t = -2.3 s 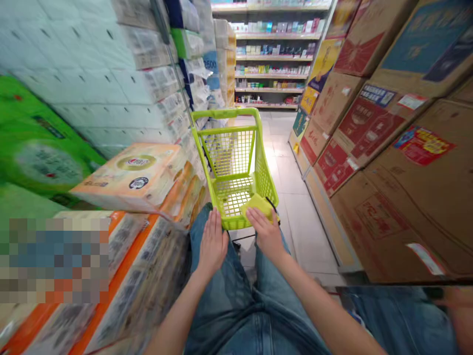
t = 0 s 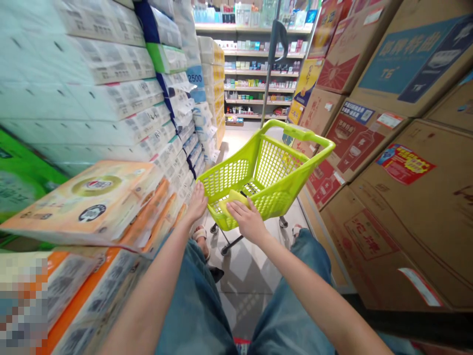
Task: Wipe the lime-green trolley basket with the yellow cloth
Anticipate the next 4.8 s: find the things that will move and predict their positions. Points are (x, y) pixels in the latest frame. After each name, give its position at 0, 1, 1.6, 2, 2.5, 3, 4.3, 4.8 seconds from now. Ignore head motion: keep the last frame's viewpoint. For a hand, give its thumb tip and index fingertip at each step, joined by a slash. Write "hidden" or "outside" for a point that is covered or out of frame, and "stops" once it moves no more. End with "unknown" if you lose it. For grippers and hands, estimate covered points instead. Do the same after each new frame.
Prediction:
lime-green shopping trolley: (260, 179) (264, 207) (258, 202) stops
yellow cloth: (236, 201) (243, 225) (240, 221) (242, 225) (244, 225) (281, 212) (256, 223) (218, 239)
left hand: (206, 195)/(203, 183) (195, 254)/(199, 235) (199, 256)/(194, 235) (200, 259)/(195, 239) (204, 257)/(197, 237) (209, 258)/(200, 235) (208, 268)/(197, 245) (204, 270)/(196, 247)
right hand: (238, 216)/(225, 205) (243, 244)/(229, 226) (241, 241)/(226, 223) (242, 242)/(228, 227) (244, 243)/(231, 227) (277, 230)/(267, 210) (261, 244)/(245, 223) (210, 263)/(195, 242)

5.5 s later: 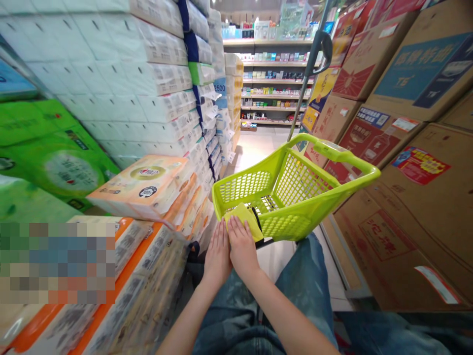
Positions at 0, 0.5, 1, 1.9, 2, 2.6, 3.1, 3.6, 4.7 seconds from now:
yellow cloth: (243, 221) (292, 207) (265, 212) (285, 208) (289, 207) (273, 212) (244, 221) (283, 214) (243, 221)
right hand: (237, 238)/(226, 220) (291, 225)/(279, 205) (267, 233)/(252, 215) (285, 226)/(271, 207) (286, 225)/(274, 205) (276, 231)/(260, 212) (237, 242)/(226, 224) (276, 232)/(267, 209) (236, 241)/(225, 223)

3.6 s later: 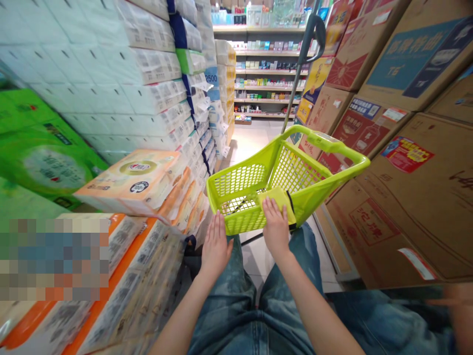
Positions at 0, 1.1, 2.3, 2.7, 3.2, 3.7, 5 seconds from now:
yellow cloth: (277, 204) (238, 213) (285, 195) (243, 211) (282, 199) (241, 212) (282, 198)
right hand: (270, 222)/(261, 200) (231, 232)/(220, 215) (286, 217)/(272, 196) (238, 230)/(226, 212) (283, 219)/(268, 198) (237, 232)/(223, 216) (280, 218)/(268, 197)

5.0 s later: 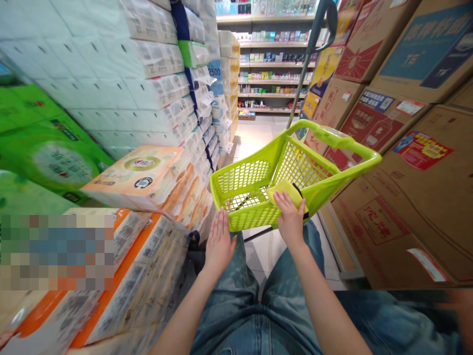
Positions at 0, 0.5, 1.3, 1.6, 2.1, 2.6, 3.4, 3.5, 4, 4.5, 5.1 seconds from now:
yellow cloth: (286, 195) (242, 209) (241, 209) (279, 196) (241, 210) (280, 198) (286, 196) (278, 199) (244, 208) (278, 201) (251, 205)
right hand: (284, 215)/(272, 194) (242, 229)/(229, 212) (237, 228)/(224, 212) (281, 216)/(266, 198) (238, 229)/(224, 212) (276, 219)/(263, 198) (285, 217)/(272, 198) (275, 219)/(263, 199) (244, 224)/(230, 210) (274, 217)/(264, 197) (253, 224)/(239, 209)

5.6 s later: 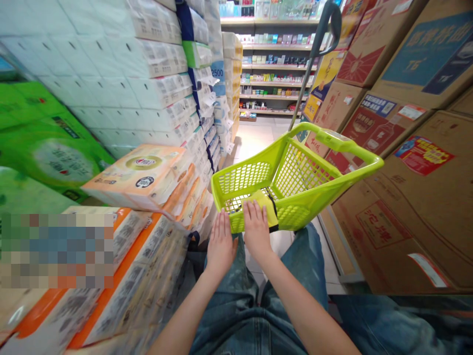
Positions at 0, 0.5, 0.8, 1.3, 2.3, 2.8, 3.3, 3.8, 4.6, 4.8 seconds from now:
yellow cloth: (260, 207) (260, 204) (281, 202) (248, 209) (275, 202) (245, 211) (290, 197) (242, 211) (243, 211) (266, 203)
right hand: (247, 220)/(241, 202) (261, 221)/(247, 205) (275, 219)/(267, 196) (249, 229)/(234, 212) (276, 223)/(262, 202) (243, 232)/(232, 211) (289, 220)/(278, 197) (238, 231)/(227, 213) (238, 228)/(227, 211) (267, 222)/(252, 204)

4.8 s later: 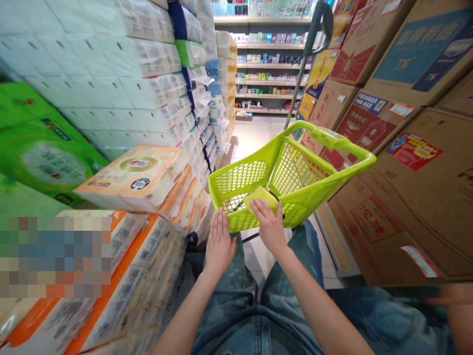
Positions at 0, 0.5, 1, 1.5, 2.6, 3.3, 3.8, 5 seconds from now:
yellow cloth: (264, 201) (251, 206) (284, 195) (244, 209) (262, 202) (243, 210) (261, 203) (252, 206)
right hand: (265, 221)/(250, 202) (245, 225)/(234, 207) (283, 215)/(270, 195) (240, 226)/(227, 210) (265, 221)/(250, 203) (244, 227)/(230, 211) (256, 223)/(245, 203) (252, 226)/(238, 208)

